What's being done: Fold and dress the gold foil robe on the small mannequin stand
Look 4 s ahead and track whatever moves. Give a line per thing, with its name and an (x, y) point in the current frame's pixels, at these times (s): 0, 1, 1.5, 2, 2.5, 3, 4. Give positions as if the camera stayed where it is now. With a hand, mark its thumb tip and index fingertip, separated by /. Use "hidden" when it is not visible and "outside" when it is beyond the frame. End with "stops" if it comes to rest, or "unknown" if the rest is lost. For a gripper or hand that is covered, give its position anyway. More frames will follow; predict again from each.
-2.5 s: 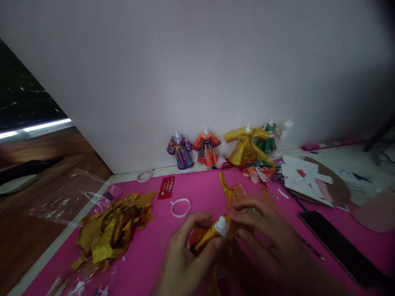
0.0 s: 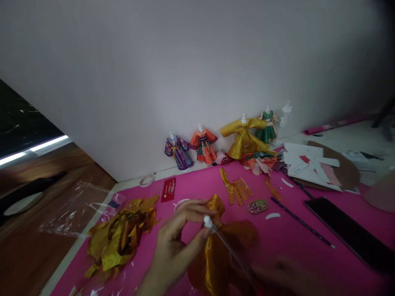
small white mannequin in gold robe: (217, 255) (218, 254) (215, 250) (205, 242) (192, 246) (190, 248) (189, 251)
left hand: (208, 226)/(213, 226) (209, 226)/(213, 227) (204, 223)/(207, 208) (198, 216)/(204, 212) (180, 221)/(187, 208) (182, 228)/(183, 219) (171, 234)/(182, 235)

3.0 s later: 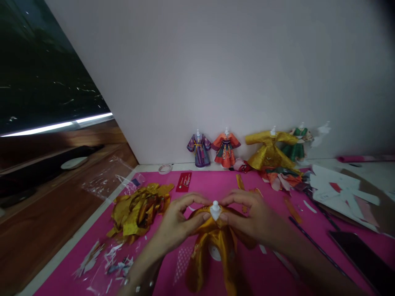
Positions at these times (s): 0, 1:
left hand: (210, 214)/(211, 207) (201, 215)/(211, 219)

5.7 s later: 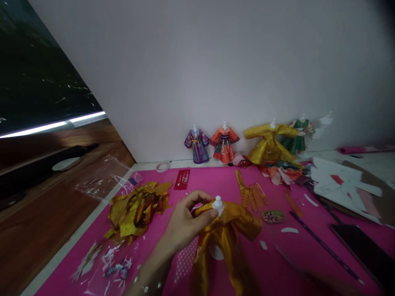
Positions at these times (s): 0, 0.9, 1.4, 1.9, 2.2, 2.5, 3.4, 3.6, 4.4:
small white mannequin in gold robe: (220, 232) (221, 225) outside outside outside outside outside outside outside
left hand: (219, 213)/(214, 206) (221, 196)/(212, 195) (254, 263)/(247, 265) outside outside outside unknown

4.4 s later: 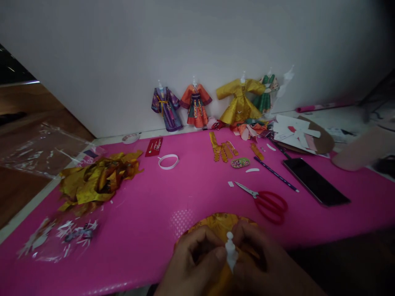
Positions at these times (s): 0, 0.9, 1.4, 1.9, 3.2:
small white mannequin in gold robe: (226, 255) (225, 256) (224, 256) (225, 257) (180, 220)
left hand: (226, 247)/(223, 258) (233, 289)/(223, 258) unknown
right hand: (234, 271)/(238, 259) (237, 276)/(236, 257) (240, 283)/(238, 262) (236, 260)/(230, 241) (186, 155)/(182, 170)

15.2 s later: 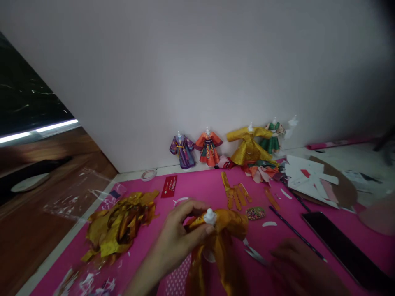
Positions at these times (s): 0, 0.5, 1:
small white mannequin in gold robe: (213, 243) (203, 241) (205, 245)
left hand: (212, 224)/(210, 213) (204, 230)/(204, 207) (202, 219)/(200, 218)

